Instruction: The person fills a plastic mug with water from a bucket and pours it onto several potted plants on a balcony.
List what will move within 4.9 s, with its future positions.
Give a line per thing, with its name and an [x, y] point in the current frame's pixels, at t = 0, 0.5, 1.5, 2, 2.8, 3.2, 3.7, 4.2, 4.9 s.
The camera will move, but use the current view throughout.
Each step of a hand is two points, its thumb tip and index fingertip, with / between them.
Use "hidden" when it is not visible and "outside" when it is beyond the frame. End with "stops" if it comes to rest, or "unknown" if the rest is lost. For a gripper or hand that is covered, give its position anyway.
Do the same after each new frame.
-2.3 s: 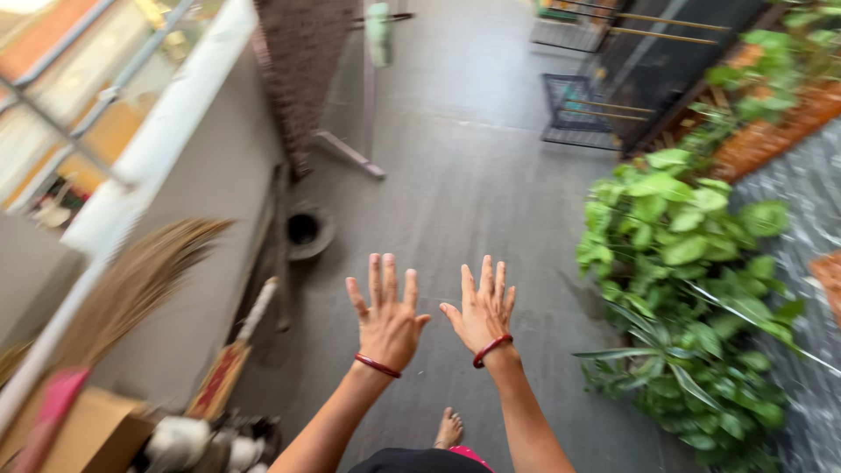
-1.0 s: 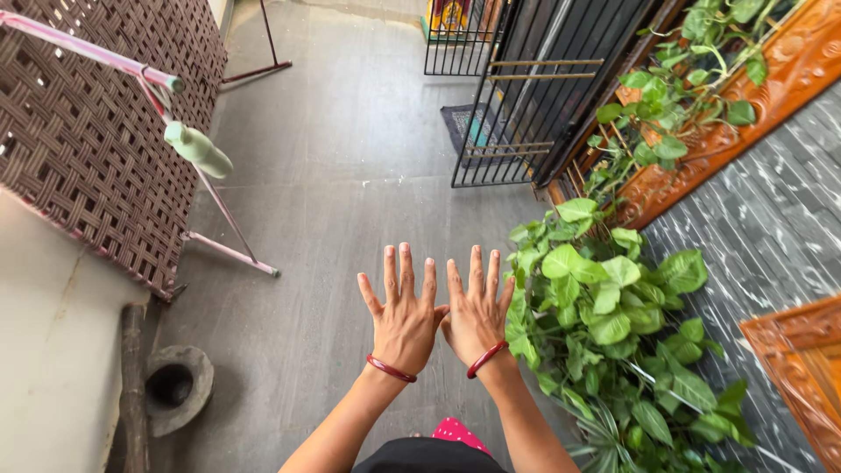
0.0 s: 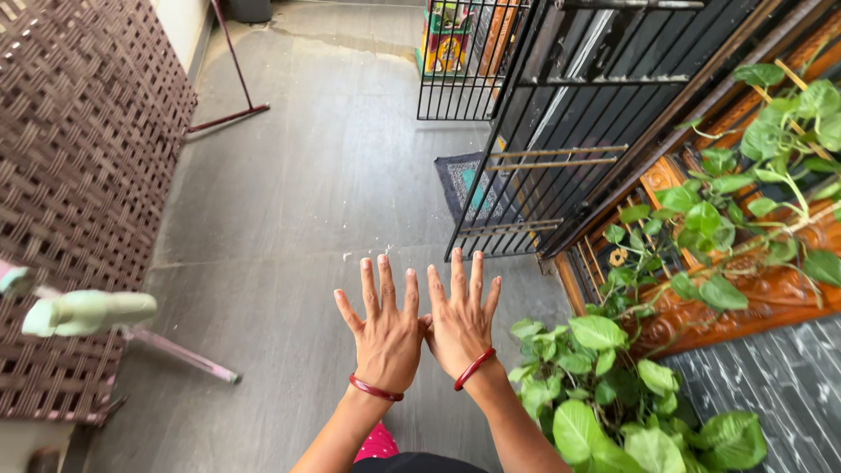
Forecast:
left hand: [424, 313]/[409, 272] [404, 161]/[397, 125] [419, 33]/[415, 5] outside outside outside outside outside outside
right hand: [427, 318]/[434, 267] [409, 171]/[416, 130] [424, 43]/[429, 13] outside outside outside outside outside outside

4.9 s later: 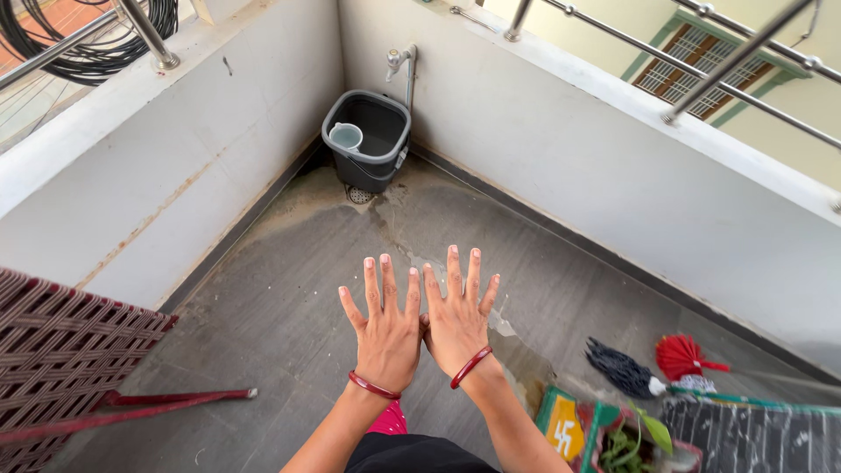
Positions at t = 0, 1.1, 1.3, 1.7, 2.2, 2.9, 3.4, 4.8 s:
pale blue plastic mug: [346, 137] [346, 137] [346, 137] [346, 137] [346, 137] [348, 138] [369, 131] [359, 106]
left hand: [418, 316]/[411, 271] [382, 129]/[365, 113] [376, 142]/[358, 129] [367, 159]/[351, 148] [363, 150]/[350, 136] [361, 151]/[348, 130] [365, 156]/[348, 128] [359, 126]/[352, 121]
right hand: [428, 315]/[428, 267] [387, 141]/[382, 117] [378, 153]/[376, 128] [372, 154]/[374, 133] [365, 152]/[371, 126] [363, 157]/[360, 144] [373, 151]/[381, 144] [387, 61]/[402, 59]

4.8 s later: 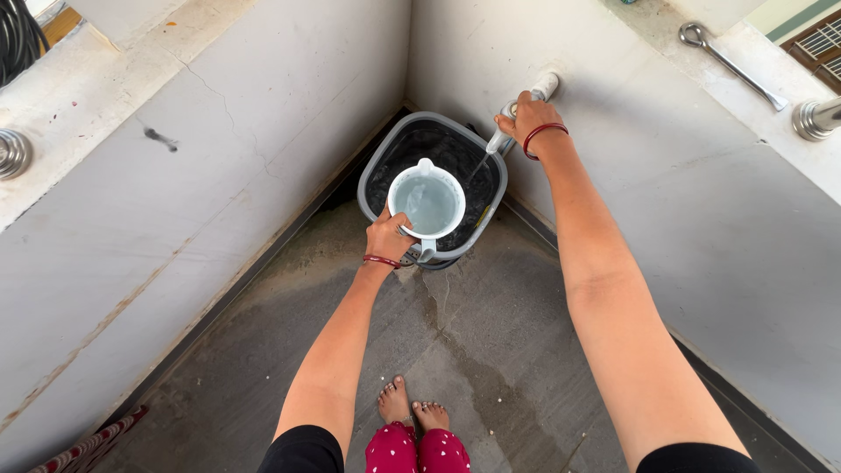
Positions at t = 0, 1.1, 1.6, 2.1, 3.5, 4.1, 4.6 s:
pale blue plastic mug: [426, 202] [398, 381] hidden hidden hidden hidden hidden
metal tap knob: [518, 110] [513, 128] [513, 128] hidden hidden hidden hidden
left hand: [419, 236]/[408, 228] [394, 408]/[359, 410] unknown
right hand: [495, 118]/[525, 113] [451, 399]/[450, 355] unknown

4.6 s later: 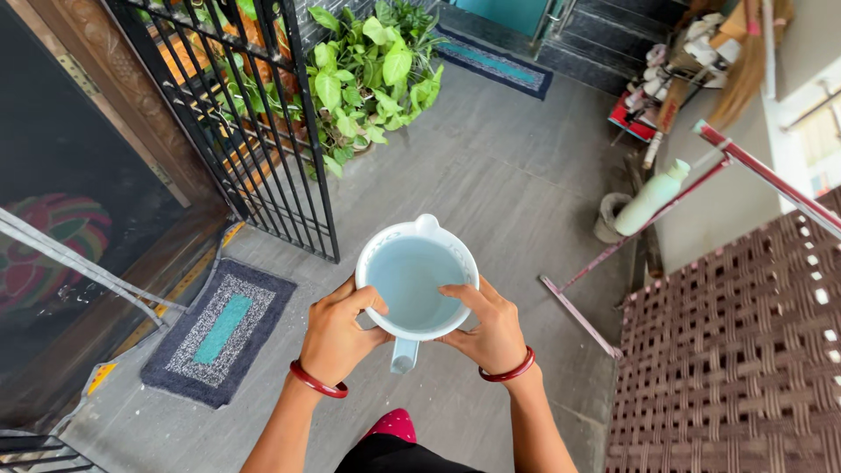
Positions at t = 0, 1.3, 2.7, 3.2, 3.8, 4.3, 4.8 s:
pale blue plastic mug: [417, 280] [439, 32] outside outside outside outside outside
left hand: [397, 334]/[377, 310] [426, 57]/[441, 73] outside outside outside outside outside
right hand: [427, 332]/[444, 289] [447, 62]/[464, 48] [326, 4]/[322, 5] outside outside outside outside

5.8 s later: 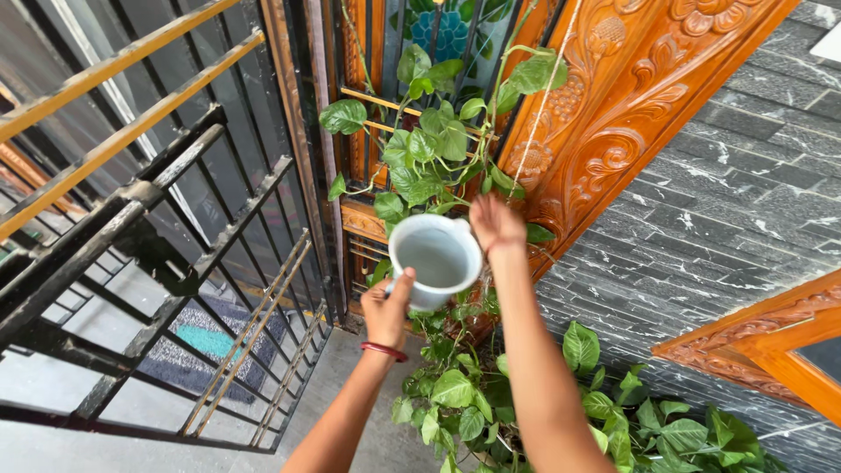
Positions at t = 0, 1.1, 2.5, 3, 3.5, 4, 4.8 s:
pale blue plastic mug: [434, 260] [410, 242] [426, 234] [367, 205] [343, 225] [343, 209] [396, 253]
left hand: [407, 273]/[405, 298] [386, 262]/[389, 285] [402, 237]/[400, 264] [341, 223]/[347, 250] [319, 227]/[325, 254] [319, 213]/[325, 240] [372, 248]/[370, 279]
right hand: [493, 194]/[489, 190] [506, 109]/[480, 116] [558, 108]/[556, 121] [458, 115]/[443, 115] [439, 147]/[426, 150] [414, 149]/[399, 143] [435, 202]/[420, 198]

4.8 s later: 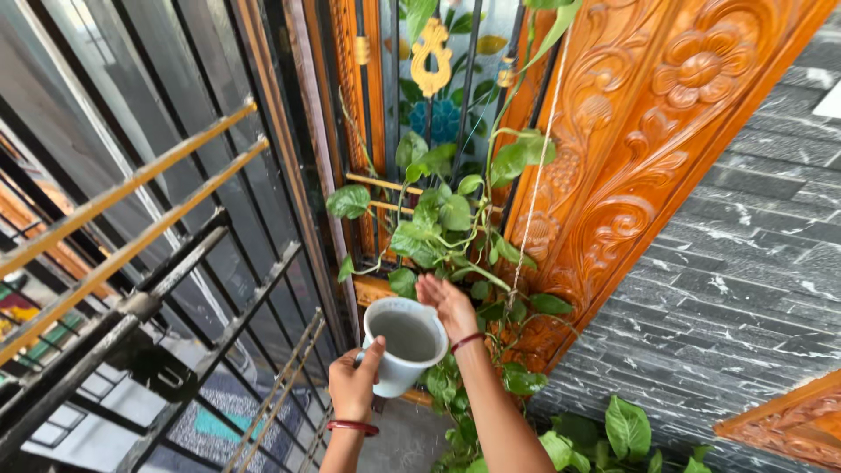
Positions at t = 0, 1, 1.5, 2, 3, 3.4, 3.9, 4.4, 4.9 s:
pale blue plastic mug: [403, 343] [417, 332] [393, 329] [466, 335] [486, 325] [471, 356] [391, 331] [427, 389] [409, 389]
left hand: [378, 339]/[377, 372] [406, 320]/[391, 333] [365, 335]/[367, 365] [446, 329]/[440, 346] [459, 323]/[459, 345] [457, 349]/[445, 360] [369, 344]/[377, 371] [433, 382]/[410, 394] [383, 393]/[383, 423]
right hand: [446, 280]/[430, 276] [463, 296]/[458, 297] [522, 203]/[512, 194] [521, 299]/[526, 307] [576, 278]/[561, 278] [553, 330]/[553, 333] [473, 247]/[456, 247] [477, 353]/[471, 352] [532, 266]/[515, 259]

